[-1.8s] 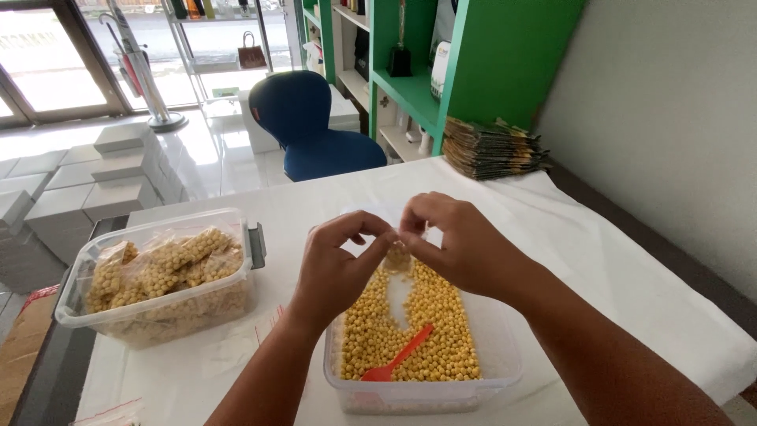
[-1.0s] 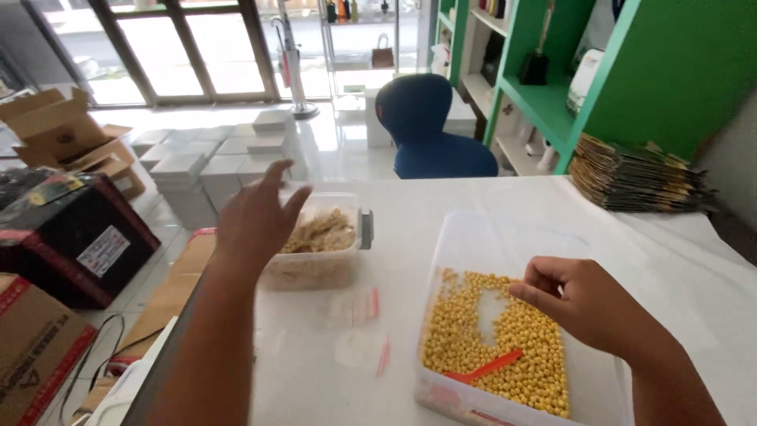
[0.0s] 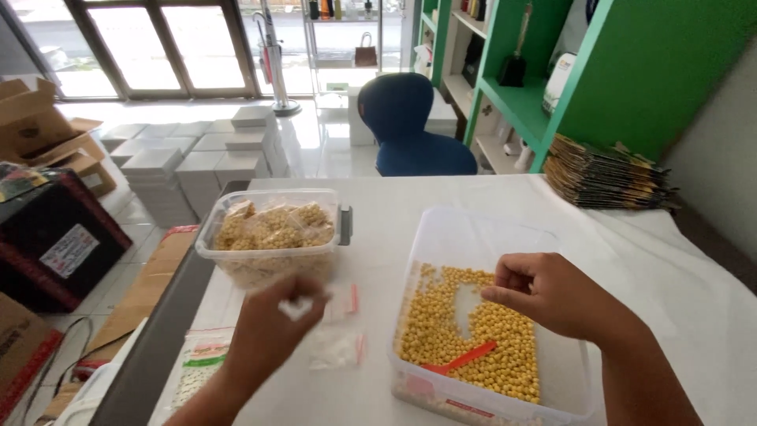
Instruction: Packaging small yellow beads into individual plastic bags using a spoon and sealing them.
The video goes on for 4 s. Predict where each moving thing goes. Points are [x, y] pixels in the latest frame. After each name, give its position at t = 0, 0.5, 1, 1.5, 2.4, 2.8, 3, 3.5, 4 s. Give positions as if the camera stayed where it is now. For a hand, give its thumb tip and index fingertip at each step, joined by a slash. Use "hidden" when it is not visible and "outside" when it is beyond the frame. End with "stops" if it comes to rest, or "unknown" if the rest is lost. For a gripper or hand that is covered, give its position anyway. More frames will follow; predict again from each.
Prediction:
small clear zip bag: [317, 305] [482, 240] [490, 241] [492, 264] [491, 268] [489, 269] [495, 260] [493, 259] [483, 259]
left hand: [326, 300]/[321, 299] [487, 233]/[494, 226] [476, 242]/[464, 234] [496, 252]/[483, 272] [489, 253]/[490, 268] [479, 267]/[472, 277] [495, 269]/[494, 233] [501, 279]/[507, 248] [497, 273]/[499, 246]
right hand: [480, 293]/[512, 306] [482, 249]/[486, 258] [497, 250]/[493, 261] [485, 264]/[490, 274] [485, 256]/[490, 275] [489, 260]/[503, 286] [497, 258]/[511, 278] [495, 262]/[495, 246] [500, 259]/[497, 232]

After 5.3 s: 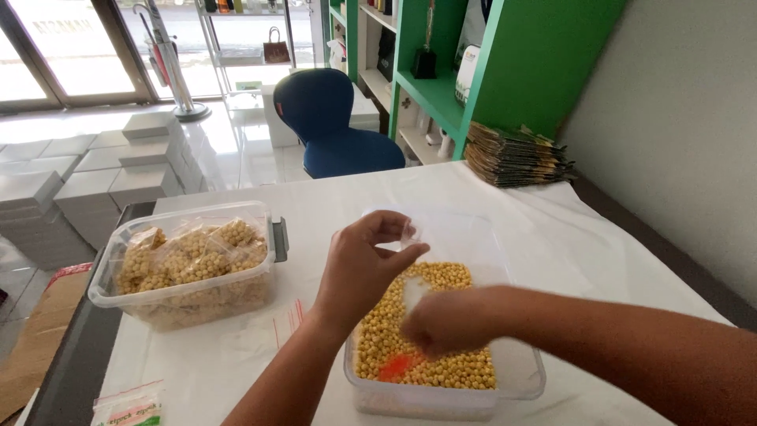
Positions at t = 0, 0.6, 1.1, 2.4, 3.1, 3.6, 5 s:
red plastic spoon: [405, 361] [449, 346] [420, 361] [473, 249] [434, 359] [479, 274] [438, 323]
small clear zip bag: [408, 237] [404, 241] [416, 256] [418, 266] [421, 250] [416, 265] [414, 251]
left hand: [428, 247]/[414, 226] [425, 252]/[411, 225] [437, 267]/[428, 242] [432, 286]/[429, 252] [439, 260]/[428, 228] [436, 274]/[428, 246] [431, 244]/[416, 230]
right hand: [434, 352]/[437, 353] [425, 351]/[423, 349] [441, 352]/[440, 365] [483, 238]/[499, 253] [444, 355]/[444, 357] [490, 262]/[492, 279] [450, 314]/[453, 325]

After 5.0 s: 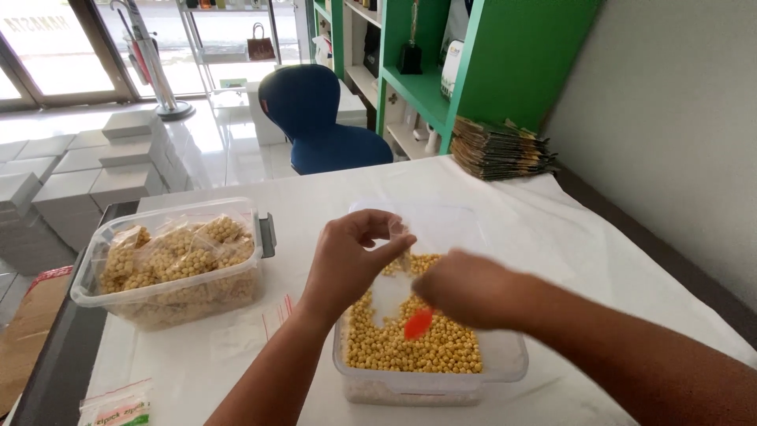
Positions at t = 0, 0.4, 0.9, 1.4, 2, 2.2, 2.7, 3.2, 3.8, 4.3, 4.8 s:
red plastic spoon: [423, 315] [425, 329] [477, 253] [456, 235] [426, 359] [436, 352] stops
small clear zip bag: [399, 245] [397, 242] [401, 259] [404, 259] [399, 268] [395, 271] [403, 262] [408, 255] [408, 259] [317, 200] hidden
left hand: [415, 238]/[401, 224] [414, 242]/[401, 220] [421, 273]/[410, 249] [418, 275]/[412, 243] [422, 256]/[393, 256] [418, 253]/[386, 256] [408, 243]/[394, 245] [405, 243]/[405, 240] [404, 245]/[404, 245] [307, 183]/[311, 174] [211, 314]/[219, 313]
right hand: [436, 306]/[440, 317] [439, 314]/[436, 319] [489, 250]/[493, 258] [465, 225]/[471, 237] [433, 351]/[427, 343] [409, 287]/[413, 272] [398, 252]/[410, 252] [417, 242]/[419, 249] [412, 248]/[419, 251] [410, 269]/[449, 279] [407, 288]/[440, 295]

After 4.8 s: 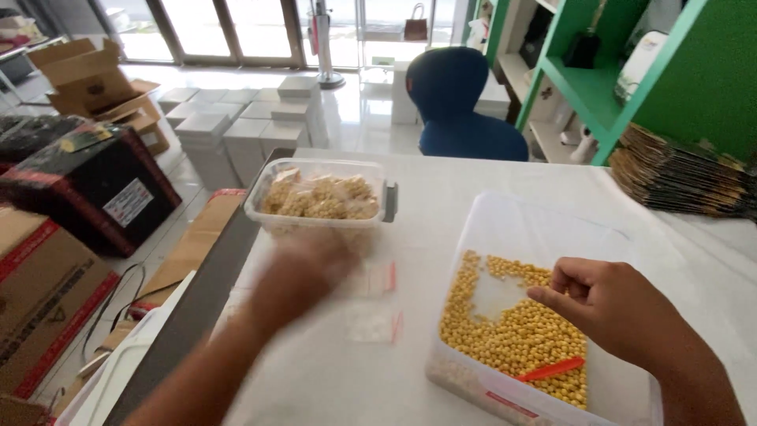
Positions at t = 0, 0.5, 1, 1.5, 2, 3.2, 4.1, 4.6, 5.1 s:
small clear zip bag: [374, 327] [370, 322] [362, 298] [441, 249] [541, 260] [553, 276] [551, 272] [537, 268] [545, 252]
left hand: [342, 255]/[347, 256] [360, 328]/[359, 325] [360, 302]/[344, 310] [449, 252]/[454, 228] [536, 248]/[560, 228] [571, 258]/[553, 281] [565, 300]/[590, 249] [567, 285]/[570, 257] [564, 270]/[555, 240]
right hand: [529, 295]/[568, 315] [528, 298]/[568, 317] [527, 297]/[565, 315] [515, 306]/[559, 312] [561, 262]/[551, 272] [555, 268]/[550, 279] [571, 265]/[571, 276] [553, 257]/[566, 279] [565, 379]/[550, 370]

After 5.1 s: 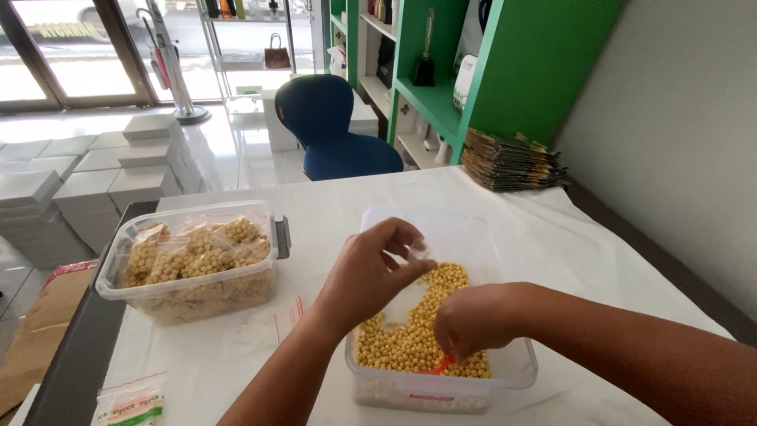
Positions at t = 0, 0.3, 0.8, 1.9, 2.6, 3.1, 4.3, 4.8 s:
red plastic spoon: [445, 361] [423, 362] [404, 319] [482, 250] [453, 256] [427, 307] [439, 239] [447, 241]
small clear zip bag: [418, 254] [415, 250] [415, 249] [417, 271] [414, 276] [391, 325] [423, 277] [426, 281]
left hand: [433, 267]/[422, 242] [432, 262]/[416, 240] [430, 263]/[416, 234] [436, 289]/[425, 256] [432, 288]/[430, 261] [420, 251]/[425, 235] [427, 259]/[423, 228] [441, 256]/[434, 290]
right hand: [460, 358]/[449, 355] [444, 353]/[446, 362] [415, 308]/[424, 313] [492, 251]/[488, 254] [470, 256]/[464, 261] [441, 301]/[439, 306] [434, 274]/[443, 288] [427, 274]/[440, 286]

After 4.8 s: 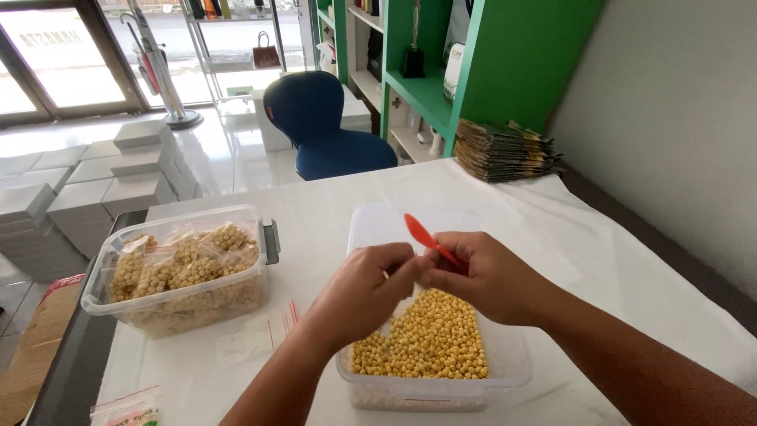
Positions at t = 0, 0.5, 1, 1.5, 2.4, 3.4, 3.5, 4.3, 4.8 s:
red plastic spoon: [432, 243] [433, 238] [452, 224] [451, 208] [425, 345] [459, 244] [458, 244] [423, 348] [475, 250]
small clear zip bag: [415, 282] [416, 268] [410, 269] [403, 261] [399, 243] [411, 269] [412, 273] [399, 252] [404, 259]
left hand: [427, 257]/[423, 292] [421, 264]/[413, 273] [430, 278]/[429, 254] [422, 253]/[412, 243] [414, 247]/[409, 234] [431, 284]/[418, 273] [423, 288]/[419, 277] [413, 242]/[409, 229] [415, 262]/[407, 236]
right hand: [415, 275]/[430, 287] [419, 262]/[438, 268] [425, 256]/[438, 250] [470, 225]/[453, 244] [439, 330]/[437, 346] [476, 234]/[478, 251] [473, 235]/[481, 251] [436, 332]/[429, 346] [493, 245]/[483, 250]

